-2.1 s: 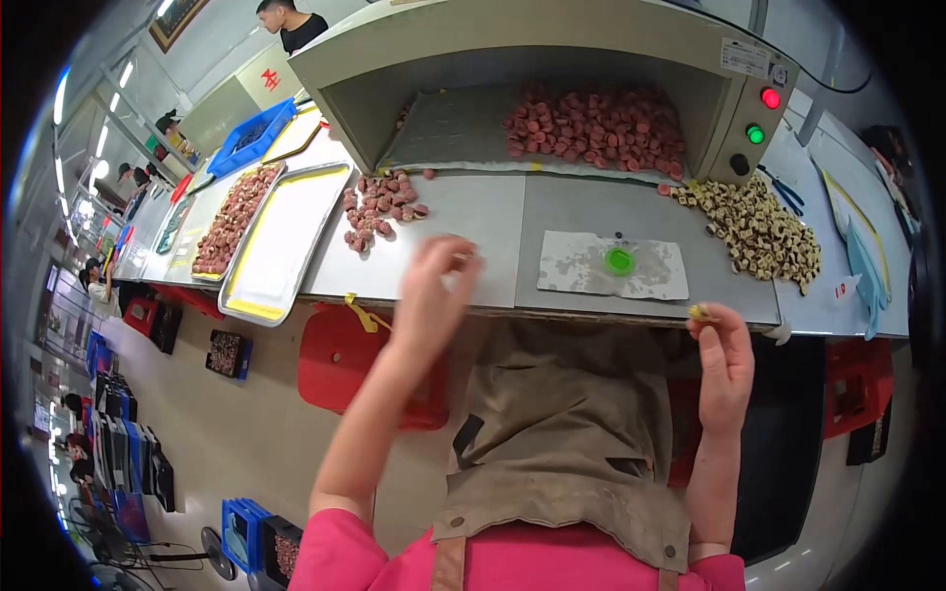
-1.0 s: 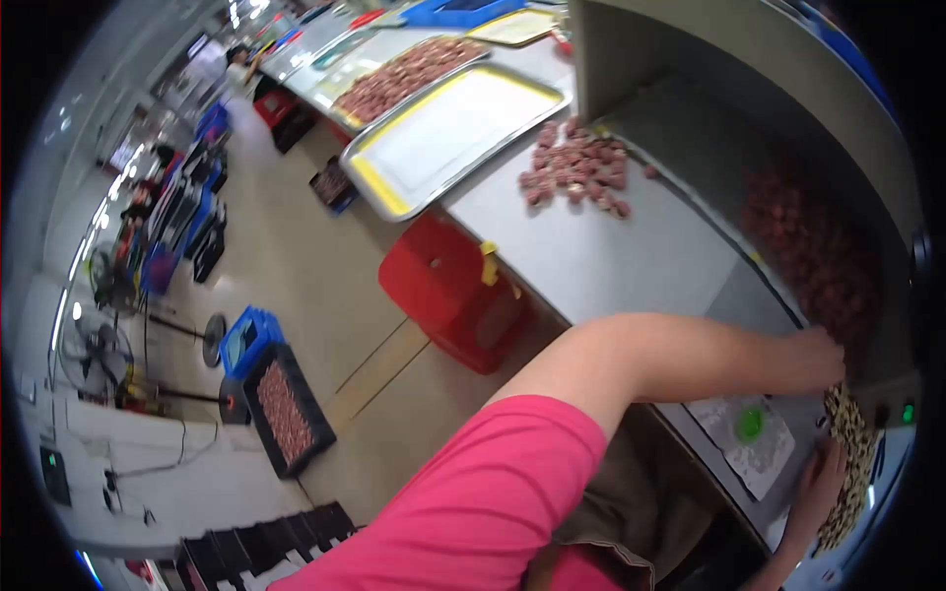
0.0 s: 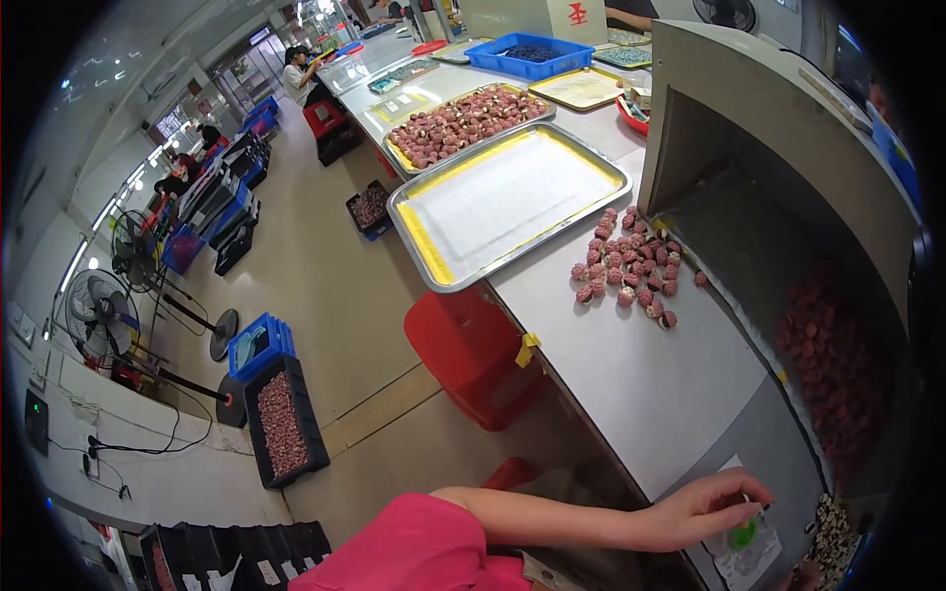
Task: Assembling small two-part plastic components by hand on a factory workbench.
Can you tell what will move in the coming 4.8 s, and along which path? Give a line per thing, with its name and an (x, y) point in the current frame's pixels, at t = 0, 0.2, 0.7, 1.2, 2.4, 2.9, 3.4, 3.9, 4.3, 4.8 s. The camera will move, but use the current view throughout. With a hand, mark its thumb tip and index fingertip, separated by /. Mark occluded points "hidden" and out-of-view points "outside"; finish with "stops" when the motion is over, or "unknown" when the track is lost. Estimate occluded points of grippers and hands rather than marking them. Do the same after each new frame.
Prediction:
pink plastic cap: hidden hidden (747, 484) (722, 455) (746, 479) (744, 482) (745, 490) (741, 492) (744, 501) (740, 523)
cream and brown plastic piece: hidden hidden (787, 539) (786, 521) (781, 523) (731, 518) (752, 518) (749, 497) (749, 506) (739, 529)
left hand: (748, 510)/(763, 500) (748, 515)/(764, 507) (741, 478)/(756, 470) (714, 448)/(734, 440) (741, 469)/(757, 462) (737, 469)/(756, 464) (742, 478)/(756, 480) (742, 483)/(754, 482) (738, 494)/(754, 483) (737, 512)/(763, 487)
right hand: (793, 570)/(801, 563) (784, 576)/(804, 556) (778, 553)/(802, 533) (778, 529)/(790, 514) (776, 537)/(786, 523) (730, 534)/(739, 520) (748, 529)/(759, 515) (742, 513)/(761, 496) (742, 517)/(764, 503) (723, 537)/(750, 514)

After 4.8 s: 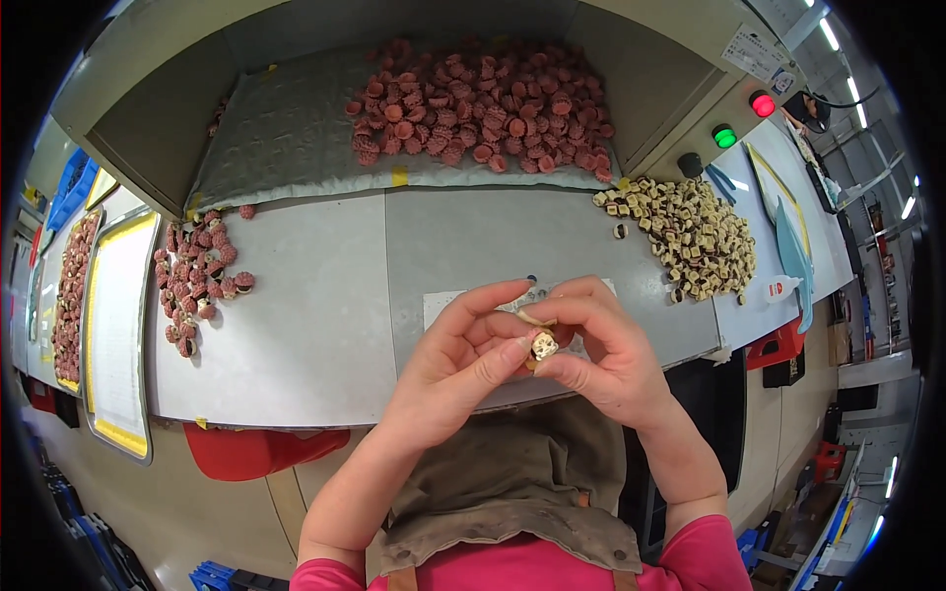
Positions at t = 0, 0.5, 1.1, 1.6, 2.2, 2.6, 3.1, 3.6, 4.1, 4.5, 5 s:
pink plastic cap: (537, 343) (527, 332) (536, 351) (541, 366) (598, 397) (623, 389) (271, 280) hidden hidden hidden hidden
cream and brown plastic piece: (545, 347) (536, 338) (545, 358) (547, 374) (589, 399) (614, 391) hidden hidden hidden hidden hidden
pink plastic cap: hidden hidden hidden hidden hidden hidden hidden hidden (454, 288) (531, 311) (504, 309)
cream and brown plastic piece: (621, 230) (621, 230) (621, 230) (621, 230) (621, 230) (621, 230) (619, 232) (614, 263) (615, 271) (614, 260) (628, 265)
left hand: (517, 344)/(520, 286) (510, 342)/(507, 280) (519, 358)/(506, 280) (523, 368)/(520, 299) (581, 379)/(581, 338) (610, 376)/(606, 338) (288, 285)/(278, 260) (512, 177)/(515, 152) (464, 289)/(458, 266) (524, 321)/(525, 286) (475, 311)/(495, 283)
right hand: (535, 376)/(537, 324) (534, 356)/(537, 326) (533, 388)/(527, 332) (529, 401)/(534, 354) (583, 422)/(589, 376) (629, 404)/(619, 376) (671, 260)/(670, 237) (647, 272)/(641, 253) (656, 286)/(654, 267) (641, 276)/(637, 257) (640, 277)/(642, 259)

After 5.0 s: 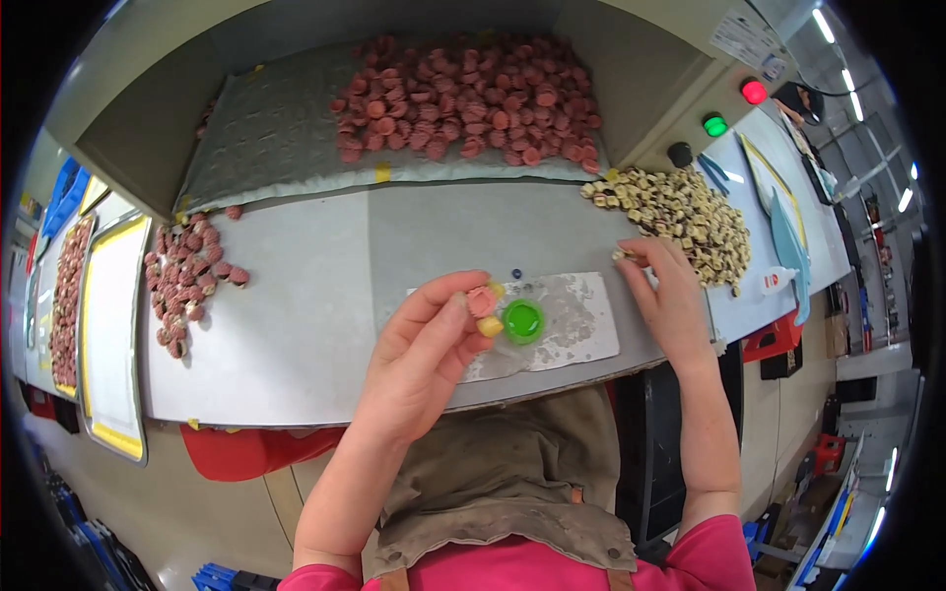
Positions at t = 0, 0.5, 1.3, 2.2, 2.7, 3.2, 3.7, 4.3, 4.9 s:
pink plastic cap: (482, 301) (482, 297) (492, 313) (497, 325) (511, 346) (537, 375) (515, 391) (381, 341) (246, 278)
cream and brown plastic piece: (619, 256) (533, 321) (540, 308) (506, 328) (520, 350) (554, 380) (518, 398) (382, 342) (255, 278)
left hand: (451, 304)/(473, 275) (450, 304)/(468, 273) (452, 308)/(480, 289) (477, 323)/(496, 296) (501, 345)/(505, 286) (627, 381)/(608, 330) (645, 401)/(619, 352) (368, 293)/(364, 268) (530, 156)/(538, 135)
right hand: (629, 266)/(630, 248) (547, 328)/(541, 310) (543, 327)/(538, 297) (509, 353)/(516, 321) (505, 390)/(509, 346) (612, 430)/(640, 380) (654, 427)/(665, 398) (674, 321)/(677, 283) (616, 200)/(620, 185)

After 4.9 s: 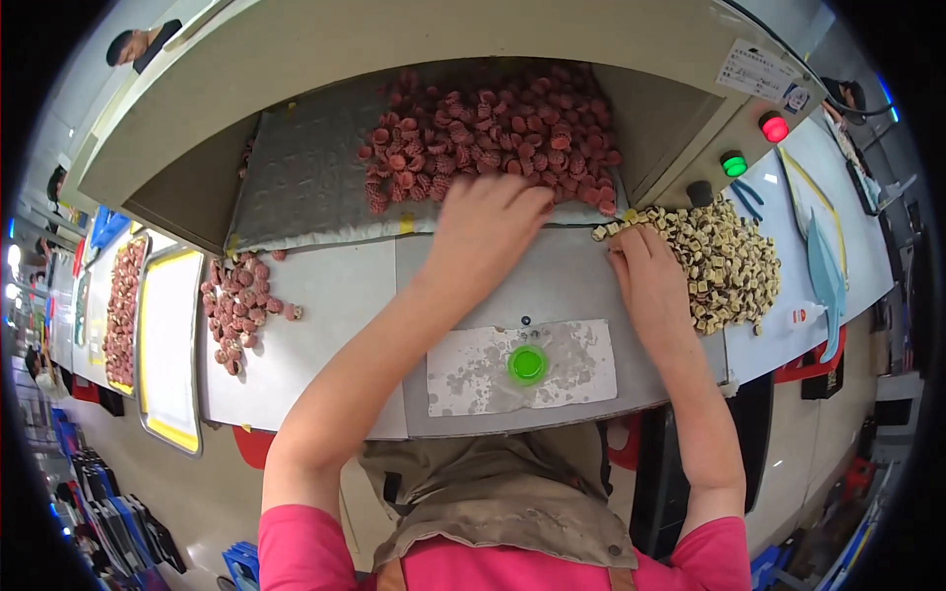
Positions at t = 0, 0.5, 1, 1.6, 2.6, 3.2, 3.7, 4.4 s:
pink plastic cap: hidden hidden (476, 331) (479, 347) (499, 371) (502, 376) (507, 388) (512, 382)
cream and brown plastic piece: hidden (604, 287) (584, 286) (548, 345) (503, 374) (508, 377) (511, 391) hidden
left hand: (528, 222)/(534, 202) (525, 241)/(520, 221) (446, 345)/(466, 319) (439, 363)/(458, 330) (466, 377)/(487, 360) (472, 378)/(487, 357) (475, 386)/(485, 338) (473, 387)/(483, 340)
right hand: (618, 257)/(620, 243) (599, 303)/(603, 279) (589, 304)/(590, 281) (553, 354)/(549, 340) (510, 388)/(496, 368) (505, 389)/(501, 371) (487, 420)/(486, 384) (485, 407)/(484, 373)

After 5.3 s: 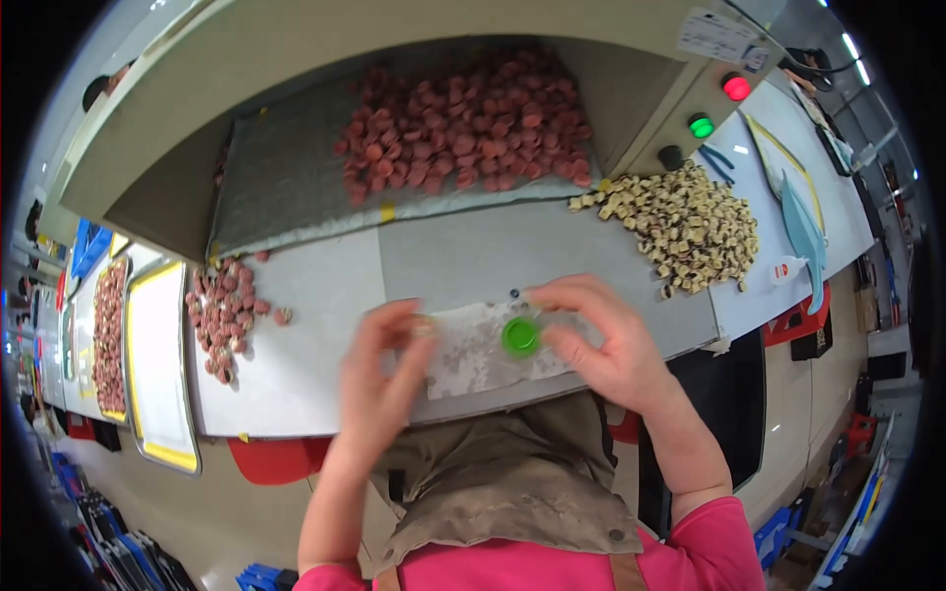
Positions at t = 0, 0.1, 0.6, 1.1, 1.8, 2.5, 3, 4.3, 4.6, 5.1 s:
pink plastic cap: (421, 327) (395, 320) (279, 287) stops
cream and brown plastic piece: (426, 328) (411, 325) (339, 309) (278, 294) stops
pink plastic cap: hidden hidden hidden hidden (424, 310) (411, 312) (448, 331) (457, 342) (443, 328) (388, 271)
cream and brown plastic piece: hidden hidden hidden (569, 252) (500, 244) (500, 251) (506, 330) (459, 341) (452, 328) (395, 272)
left hand: (422, 343)/(411, 310) (355, 328)/(344, 299) (414, 220)/(414, 193) (426, 198)/(424, 180) (409, 315)/(424, 289) (389, 319)/(412, 293) (439, 344)/(450, 307) (443, 344)/(463, 324) (427, 331)/(441, 303) (364, 267)/(386, 223)
right hand: (553, 335)/(542, 304) (600, 294)/(595, 264) (614, 227)/(613, 211) (567, 264)/(573, 241) (509, 265)/(510, 232) (513, 263)/(508, 247) (520, 338)/(510, 321) (473, 353)/(463, 332) (457, 341)/(450, 317) (386, 303)/(378, 269)

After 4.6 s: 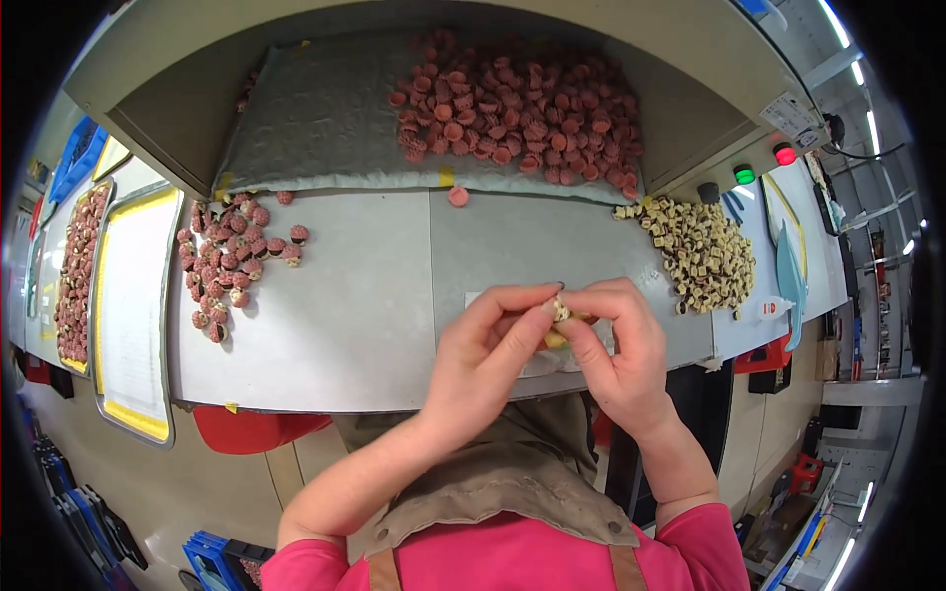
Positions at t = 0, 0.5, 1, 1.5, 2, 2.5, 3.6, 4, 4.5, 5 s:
pink plastic cap: (551, 310) (496, 239) (457, 199) (441, 191) (423, 187) (409, 183) (410, 184) (414, 182) hidden hidden
cream and brown plastic piece: (562, 312) (507, 242) (462, 199) (446, 186) (432, 188) (419, 189) hidden hidden hidden hidden
pile of pink plastic caps: (520, 115) (520, 115) (520, 115) (520, 115) (516, 118) (545, 122) (558, 120) (566, 122) (570, 124) (576, 124)
left hand: (536, 311)/(544, 284) (480, 229)/(484, 187) (429, 181)/(451, 163) (429, 186)/(447, 168) (413, 182)/(438, 176) (396, 170)/(421, 172) (400, 170)/(423, 173) (403, 169)/(426, 172) unknown
right hand: (563, 325)/(568, 300) (494, 274)/(482, 235) (456, 226)/(454, 191) (456, 191)/(447, 147) (388, 44)/(398, 26) (487, 47)/(499, 46) (517, 49)/(528, 51) (551, 38)/(569, 38) (548, 46)/(565, 35) (548, 45)/(567, 44)

